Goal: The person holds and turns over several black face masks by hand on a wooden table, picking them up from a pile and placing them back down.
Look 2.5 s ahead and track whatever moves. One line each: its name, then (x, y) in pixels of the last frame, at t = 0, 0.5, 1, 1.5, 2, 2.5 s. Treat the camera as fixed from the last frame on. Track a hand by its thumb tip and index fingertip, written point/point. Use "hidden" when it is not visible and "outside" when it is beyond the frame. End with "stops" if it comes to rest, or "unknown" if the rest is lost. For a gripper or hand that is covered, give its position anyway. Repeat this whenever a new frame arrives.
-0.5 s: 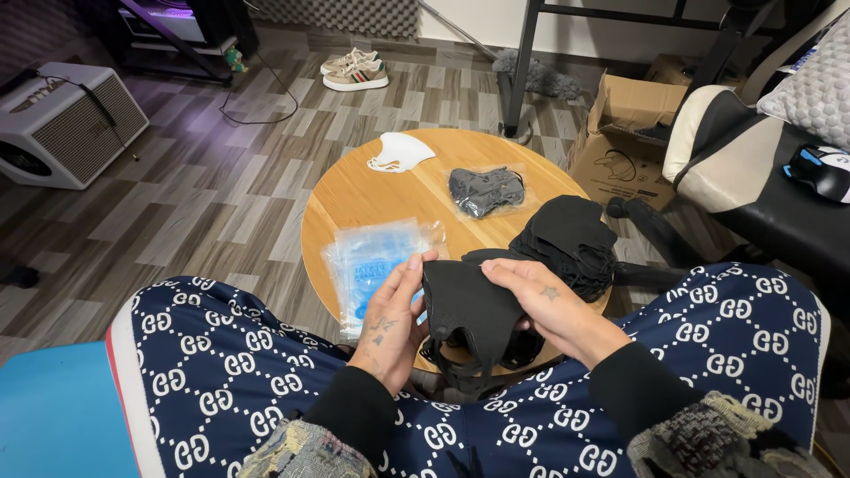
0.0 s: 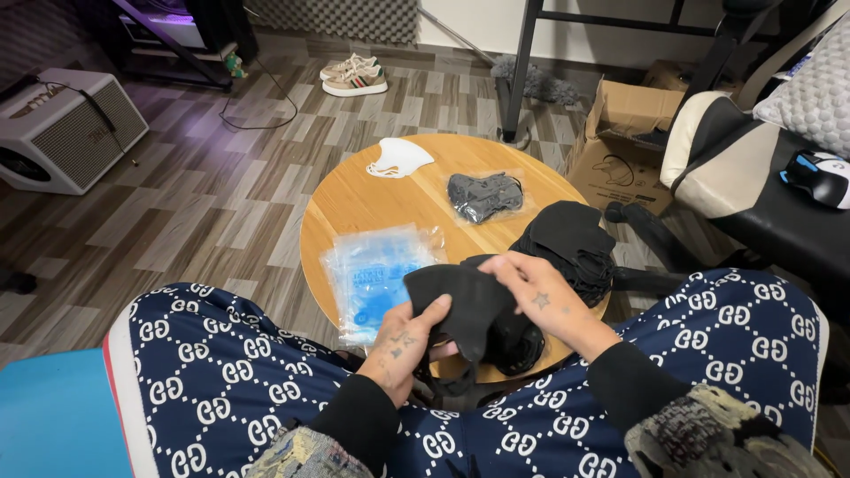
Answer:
stack of black face masks: (458, 303) (448, 300) (448, 299) (439, 292) (446, 306) (462, 311)
single black face mask: hidden (502, 281) (505, 290) (525, 280) (473, 302) (473, 303)
left hand: (448, 296)/(458, 296) (435, 295)/(447, 295) (435, 294)/(449, 294) (425, 288)/(438, 287) (451, 299)/(460, 295) (418, 265)/(465, 282)
right hand: (495, 262)/(480, 278) (510, 311)/(521, 270) (520, 287)/(525, 271) (556, 259)/(544, 257) (483, 276)/(485, 278) (484, 276)/(489, 279)

